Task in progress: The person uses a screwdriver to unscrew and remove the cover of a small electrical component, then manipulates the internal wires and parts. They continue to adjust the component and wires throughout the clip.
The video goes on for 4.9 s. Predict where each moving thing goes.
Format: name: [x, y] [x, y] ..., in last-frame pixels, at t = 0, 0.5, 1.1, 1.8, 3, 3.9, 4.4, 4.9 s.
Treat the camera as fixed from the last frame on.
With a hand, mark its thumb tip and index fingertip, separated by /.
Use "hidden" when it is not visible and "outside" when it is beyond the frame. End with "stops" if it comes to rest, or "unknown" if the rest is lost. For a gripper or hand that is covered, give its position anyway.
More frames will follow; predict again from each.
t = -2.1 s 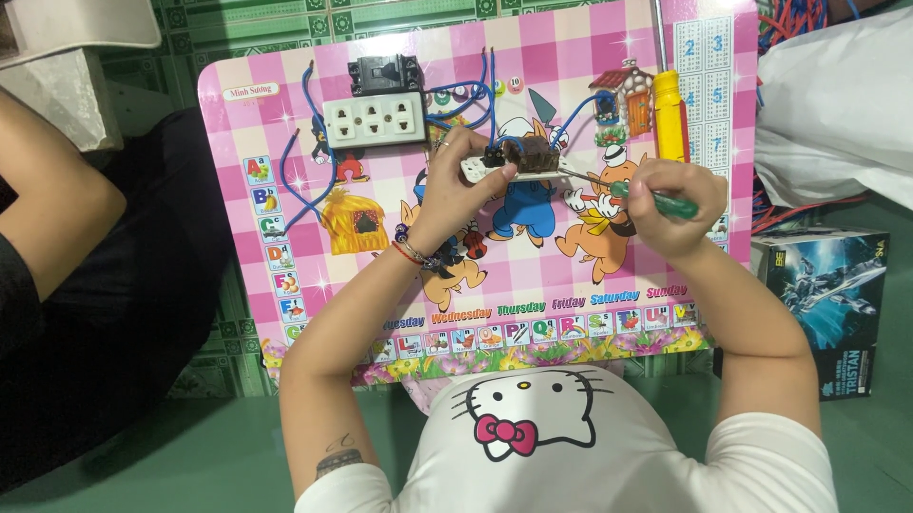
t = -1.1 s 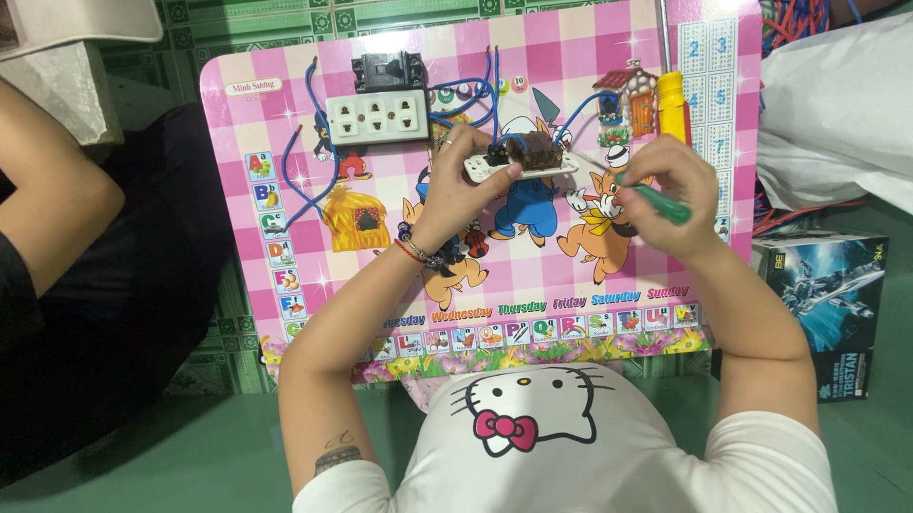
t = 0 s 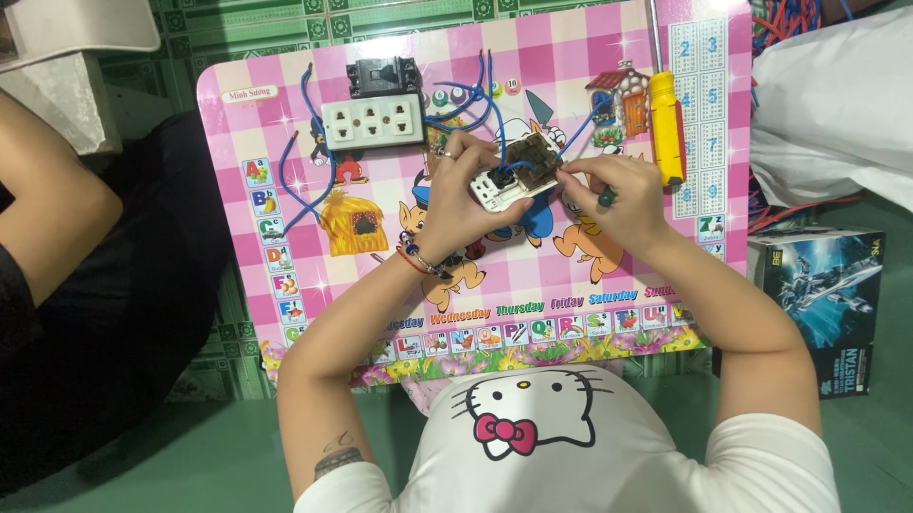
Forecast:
right hand: [564, 172]/[566, 172] [561, 169]/[565, 171] [564, 167]/[565, 169] [566, 172]/[568, 171] [564, 180]/[566, 177] [567, 176]/[568, 172] [568, 168]/[571, 166] [584, 167]/[581, 167]

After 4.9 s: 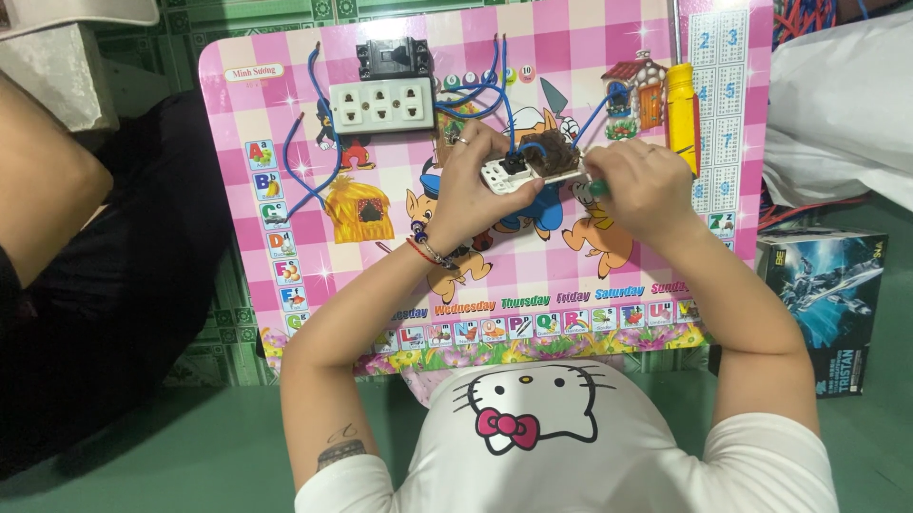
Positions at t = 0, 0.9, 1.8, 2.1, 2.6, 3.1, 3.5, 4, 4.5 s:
white socket plate with brown module and blue wires: [532, 162] [523, 153] stops
left hand: [539, 180]/[510, 159] [521, 166]/[498, 151] stops
right hand: [595, 159]/[592, 159] [647, 190]/[645, 193] [617, 188]/[637, 189] [619, 193]/[634, 196] [612, 194]/[629, 200] [611, 183]/[641, 183] [615, 182]/[638, 179] [642, 176]/[649, 169] [611, 183]/[640, 177]

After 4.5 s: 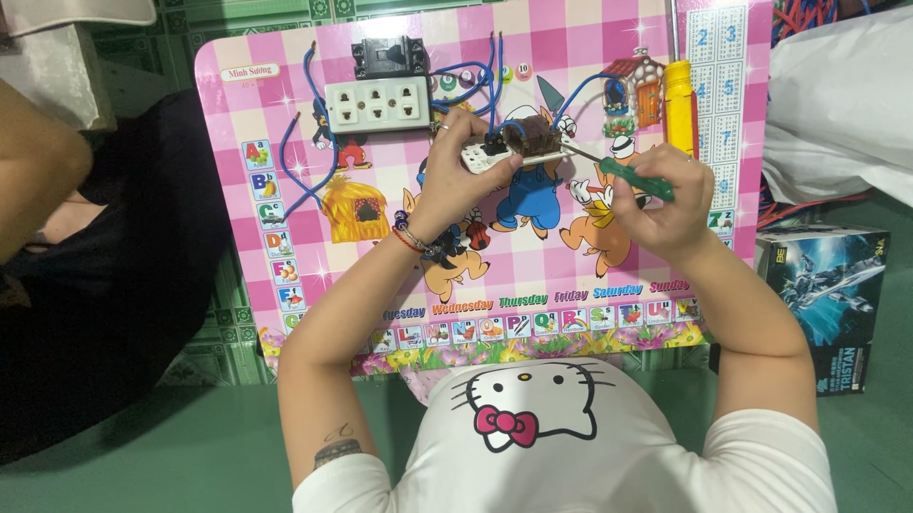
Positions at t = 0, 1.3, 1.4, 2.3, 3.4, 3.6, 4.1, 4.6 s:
white socket plate with brown module and blue wires: [516, 144] [516, 145] [516, 145] [527, 161] stops
left hand: [518, 156]/[493, 141] [517, 157]/[491, 142] [516, 158]/[491, 143] [540, 188]/[508, 156] stops
right hand: [610, 178]/[638, 171] [616, 188]/[613, 190] [620, 189]/[612, 195] [571, 167]/[575, 159] [571, 158]/[575, 160] stops

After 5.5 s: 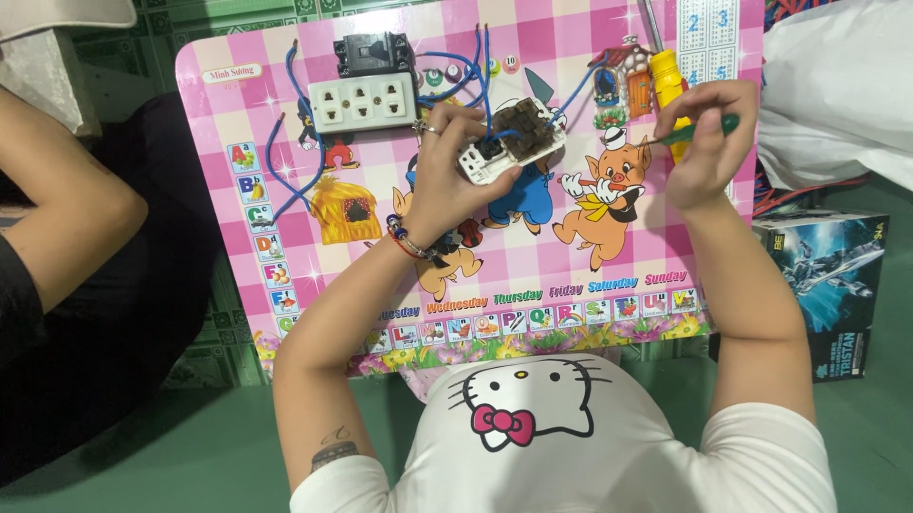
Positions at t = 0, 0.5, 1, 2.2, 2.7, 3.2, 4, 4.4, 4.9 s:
white socket plate with brown module and blue wires: [512, 141] [479, 159] [486, 146] [492, 148] [496, 150] stops
green-handled screwdriver: [682, 134] [645, 123] [573, 177] [562, 186] [561, 188] [561, 188] [547, 190] [549, 192] [567, 182]
left hand: [517, 168]/[486, 138] [456, 155]/[446, 132] [471, 160]/[435, 120] [489, 168]/[453, 128] [494, 172]/[458, 131] [501, 173]/[462, 135] stops
right hand: [710, 111]/[693, 99] [704, 110]/[662, 101] [578, 187]/[582, 175] [564, 193]/[572, 186] [561, 199]/[569, 192] [558, 201]/[567, 195] [564, 242]/[553, 206] [562, 228]/[565, 207] [589, 209]/[597, 190]

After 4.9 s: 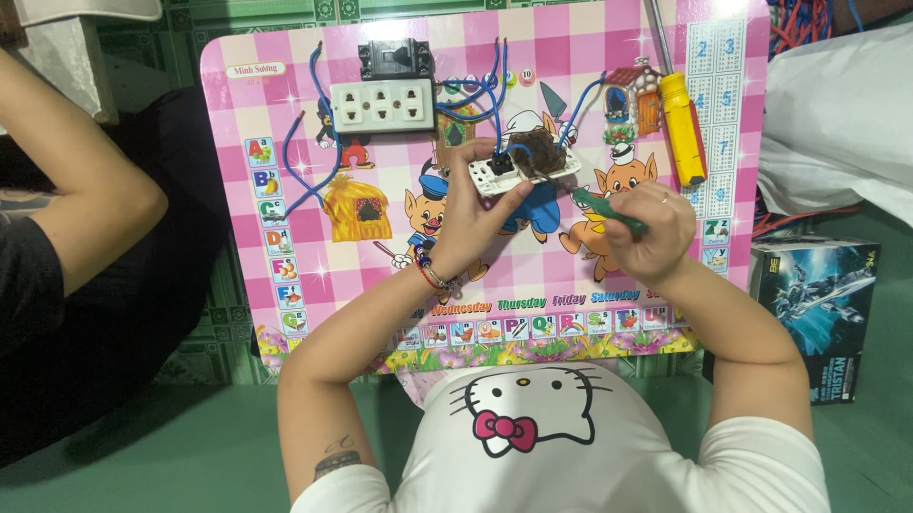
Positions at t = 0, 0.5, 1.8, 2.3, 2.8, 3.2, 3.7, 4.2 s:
right hand: [608, 225]/[615, 207] [601, 225]/[613, 207] [616, 214]/[620, 204] [600, 213]/[612, 202] [579, 229]/[589, 217] [592, 228]/[592, 217] [588, 218]/[600, 201] [582, 232]/[588, 218]

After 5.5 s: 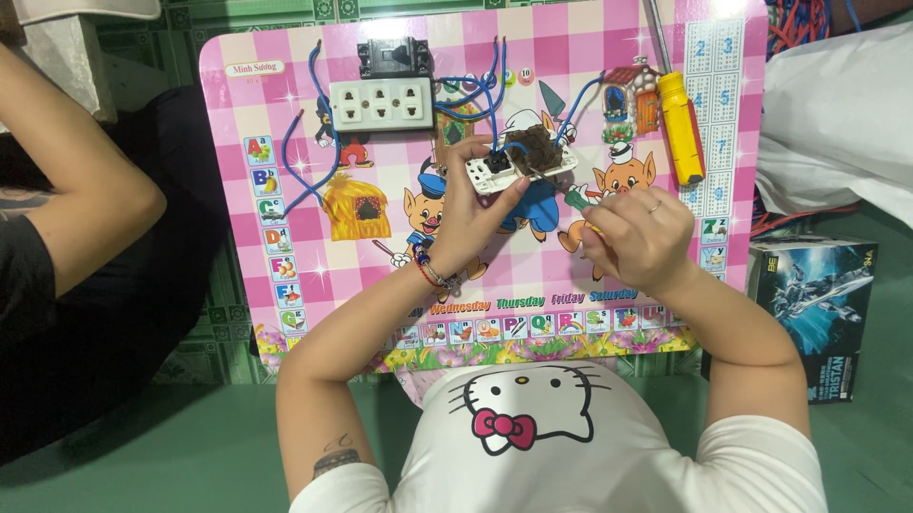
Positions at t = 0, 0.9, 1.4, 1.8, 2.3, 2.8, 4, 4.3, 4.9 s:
right hand: [576, 231]/[588, 215] [585, 222]/[594, 204] [584, 216]/[581, 207] [577, 221]/[594, 210] [590, 216]/[594, 206] [604, 222]/[610, 213] [606, 219]/[622, 215] [599, 218]/[618, 214] [591, 209]/[602, 204]

